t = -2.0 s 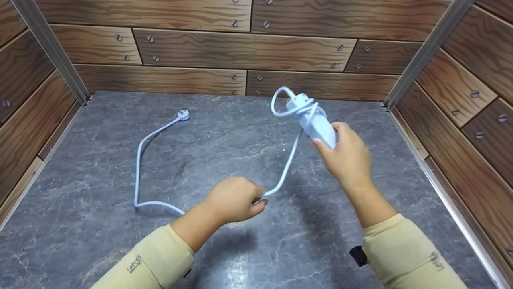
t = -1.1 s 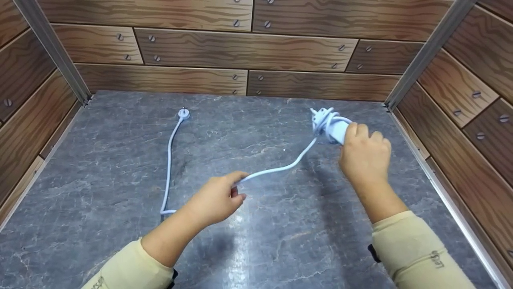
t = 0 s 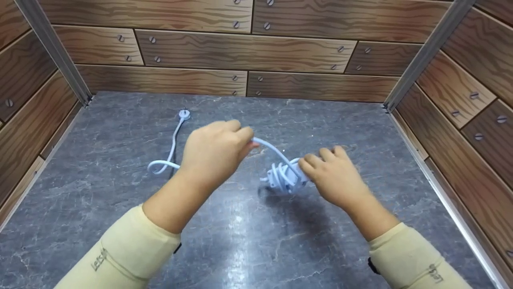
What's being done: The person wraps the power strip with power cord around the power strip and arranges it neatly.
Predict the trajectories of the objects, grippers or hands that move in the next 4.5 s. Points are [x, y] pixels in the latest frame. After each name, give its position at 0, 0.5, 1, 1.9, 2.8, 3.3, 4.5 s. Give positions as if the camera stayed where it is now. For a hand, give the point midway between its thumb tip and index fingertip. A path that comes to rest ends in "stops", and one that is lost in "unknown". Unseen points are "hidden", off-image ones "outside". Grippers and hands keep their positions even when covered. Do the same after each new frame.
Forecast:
light blue power strip with cord: [291, 174] [283, 197] [277, 195] [298, 145] [311, 125] [345, 127] [343, 139]
left hand: [259, 147] [243, 132] [240, 137] [242, 155] [246, 179] [213, 159] [206, 176]
right hand: [312, 170] [300, 192] [294, 194] [312, 158] [328, 144] [360, 140] [360, 152]

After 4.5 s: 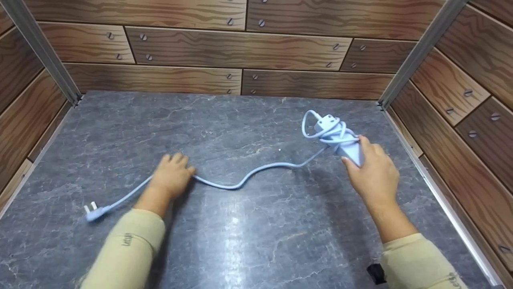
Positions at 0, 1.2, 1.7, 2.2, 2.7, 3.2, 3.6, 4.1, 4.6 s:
light blue power strip with cord: [340, 138] [342, 141] [333, 147] [304, 175] [286, 203] [281, 222] [280, 201] [272, 185] [289, 143]
left hand: [201, 177] [238, 178] [246, 178] [258, 152] [243, 127] [228, 133] [230, 152] [242, 170] [246, 192]
right hand: [356, 151] [357, 155] [348, 161] [322, 179] [303, 200] [297, 218] [301, 201] [291, 190] [305, 160]

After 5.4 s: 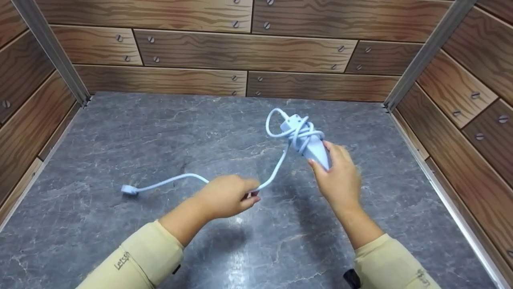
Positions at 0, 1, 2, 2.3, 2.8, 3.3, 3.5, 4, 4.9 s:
light blue power strip with cord: [307, 140] [284, 171] [267, 204] [268, 195] [277, 163] [294, 140] [299, 142] [291, 157] [268, 198]
left hand: [264, 201] [267, 186] [270, 175] [270, 172] [259, 186] [266, 201] [270, 208] [266, 203] [262, 174]
right hand: [322, 155] [307, 178] [281, 201] [283, 196] [290, 174] [309, 157] [315, 158] [310, 167] [287, 196]

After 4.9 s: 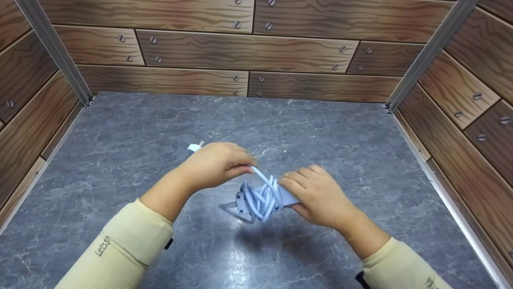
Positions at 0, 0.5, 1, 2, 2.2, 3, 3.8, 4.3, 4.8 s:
light blue power strip with cord: [269, 198] [270, 201] [268, 184] [263, 199] [259, 202] [255, 187] [254, 176] [256, 174] [256, 171]
left hand: [263, 174] [258, 181] [260, 198] [239, 206] [235, 201] [248, 185] [247, 176] [246, 174] [243, 171]
right hand: [288, 196] [288, 200] [288, 191] [281, 205] [280, 207] [278, 191] [277, 178] stops

